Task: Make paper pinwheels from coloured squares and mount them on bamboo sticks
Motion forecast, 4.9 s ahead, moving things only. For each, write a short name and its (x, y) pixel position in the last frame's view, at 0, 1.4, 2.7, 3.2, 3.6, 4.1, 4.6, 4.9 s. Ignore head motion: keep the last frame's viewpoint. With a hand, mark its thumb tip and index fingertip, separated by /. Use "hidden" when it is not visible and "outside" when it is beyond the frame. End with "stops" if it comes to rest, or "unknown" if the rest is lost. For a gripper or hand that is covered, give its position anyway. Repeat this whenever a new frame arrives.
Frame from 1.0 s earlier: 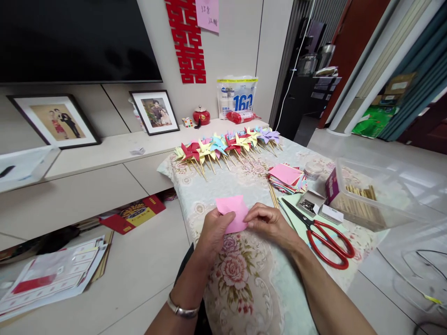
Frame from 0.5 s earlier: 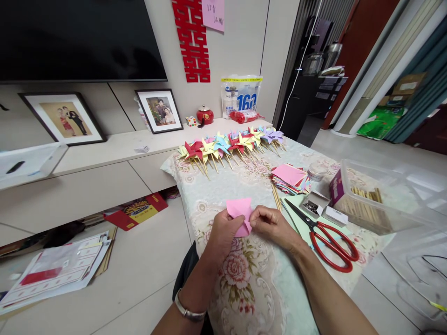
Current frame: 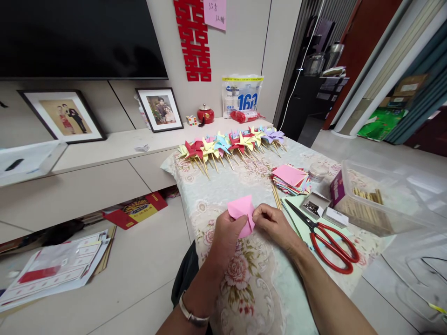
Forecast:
pink paper pinwheel: (242, 215) (244, 213) (252, 226) (253, 227) (240, 213) (238, 212) (241, 212) (243, 212)
left hand: (249, 216)/(247, 216) (249, 219)/(247, 220) (245, 231)/(245, 230) (249, 228)/(250, 227) (242, 215)/(241, 215) (244, 214)/(243, 214) (248, 214)/(245, 215) (249, 215)/(246, 218)
right hand: (257, 219)/(257, 224) (256, 220)/(257, 224) (256, 228)/(246, 205) (255, 226)/(246, 204) (256, 214)/(254, 215) (249, 223)/(248, 224) (253, 219)/(256, 224) (255, 219)/(257, 223)

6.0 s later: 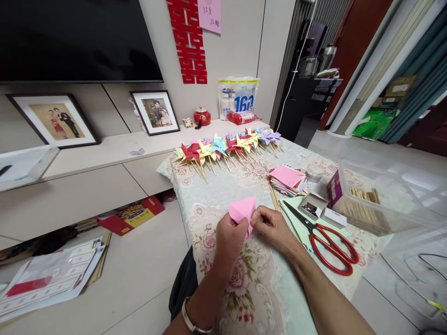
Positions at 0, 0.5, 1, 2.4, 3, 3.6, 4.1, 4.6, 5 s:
pink paper pinwheel: (244, 215) (247, 226) (250, 229) (256, 214) (248, 217) (236, 217) (237, 217) (243, 219) (243, 220)
left hand: (246, 220)/(244, 224) (243, 230)/(242, 230) (243, 234)/(245, 233) (258, 216)/(255, 213) (250, 217)/(249, 216) (237, 217)/(234, 216) (241, 220)/(239, 220) (245, 223)/(240, 225) (246, 223)/(241, 225)
right hand: (252, 223)/(255, 227) (259, 214)/(253, 198) (254, 234)/(243, 207) (257, 216)/(256, 199) (257, 213)/(253, 198) (249, 222)/(244, 222) (248, 227)/(249, 230) (250, 227)/(254, 230) (250, 226)/(255, 230)

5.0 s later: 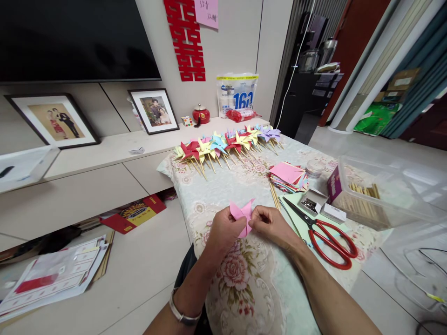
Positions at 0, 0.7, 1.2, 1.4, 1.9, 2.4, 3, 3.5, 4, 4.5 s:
pink paper pinwheel: (243, 217) (244, 216) (242, 220) (240, 224) (249, 231) (250, 232) (253, 212) (252, 212) (238, 212) (236, 213)
left hand: (245, 220)/(240, 221) (245, 221)/(241, 223) (239, 223)/(238, 224) (239, 231)/(235, 231) (243, 232)/(243, 232) (243, 233)/(247, 232) (253, 212)/(255, 214) (256, 215)/(255, 215) (240, 210)/(239, 209) (240, 211)/(239, 211)
right hand: (250, 223)/(255, 226) (250, 223)/(254, 226) (259, 207)/(258, 203) (256, 214)/(250, 194) (250, 230)/(242, 202) (253, 231)/(241, 202) (256, 214)/(257, 189) (253, 214)/(254, 192) (254, 213)/(254, 194) (248, 223)/(244, 221)

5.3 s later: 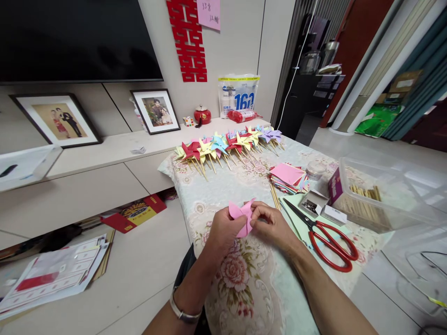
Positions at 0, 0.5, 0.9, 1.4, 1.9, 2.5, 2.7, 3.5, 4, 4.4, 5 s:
pink paper pinwheel: (243, 217) (244, 217) (244, 217) (244, 218) (242, 194) (255, 189) (253, 188) (254, 188) (242, 183) stops
left hand: (247, 218)/(247, 218) (246, 220)/(246, 219) (247, 221)/(246, 221) (247, 222)/(244, 224) (246, 194)/(243, 197) (258, 188)/(257, 191) (256, 188)/(256, 190) (256, 188)/(256, 190) (245, 183)/(244, 186) (240, 183)/(238, 186) (240, 184)/(239, 186)
right hand: (252, 223)/(253, 226) (254, 224)/(254, 226) (254, 225)/(255, 228) (251, 226)/(253, 228) (264, 201)/(263, 199) (317, 201)/(312, 207) (315, 205)/(312, 209) (317, 202)/(314, 207) (263, 190)/(262, 191) (260, 202)/(258, 205) (253, 240)/(253, 242)

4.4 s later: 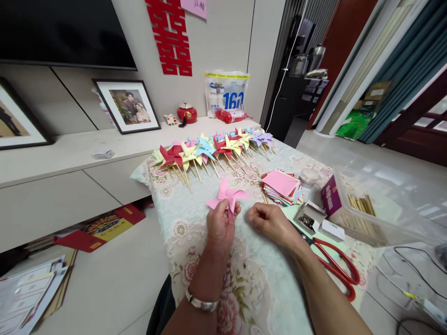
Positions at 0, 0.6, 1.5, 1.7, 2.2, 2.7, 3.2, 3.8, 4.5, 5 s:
left hand: (230, 198)/(228, 201) (230, 199)/(229, 201) (233, 200)/(233, 202) (235, 200)/(235, 202) (238, 202)/(237, 203) stops
right hand: (254, 220)/(252, 223) (247, 268)/(246, 271) (248, 274)/(251, 273) (250, 270)/(251, 272) (252, 246)/(256, 249) (257, 229)/(255, 236) (248, 241)/(246, 245) (246, 241)/(247, 244) (251, 237)/(249, 240) (245, 239)/(245, 239)

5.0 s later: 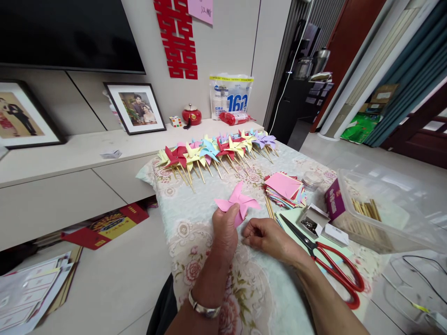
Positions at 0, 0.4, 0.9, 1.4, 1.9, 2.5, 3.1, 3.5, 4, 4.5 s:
pink paper pinwheel: (237, 203) (237, 203) (237, 203) (238, 204) (237, 203) (247, 207) (249, 210) stops
left hand: (240, 203)/(239, 207) (240, 203)/(239, 206) (240, 204)/(238, 206) (240, 204)/(239, 206) (240, 204)/(238, 207) (250, 210)/(248, 212) (254, 212)/(250, 215) stops
right hand: (246, 241)/(247, 241) (248, 237)/(246, 240) (249, 233)/(250, 239) (250, 237)/(249, 238) (249, 232)/(252, 233) (259, 211)/(258, 217) (257, 210)/(257, 217) (258, 209)/(259, 217) stops

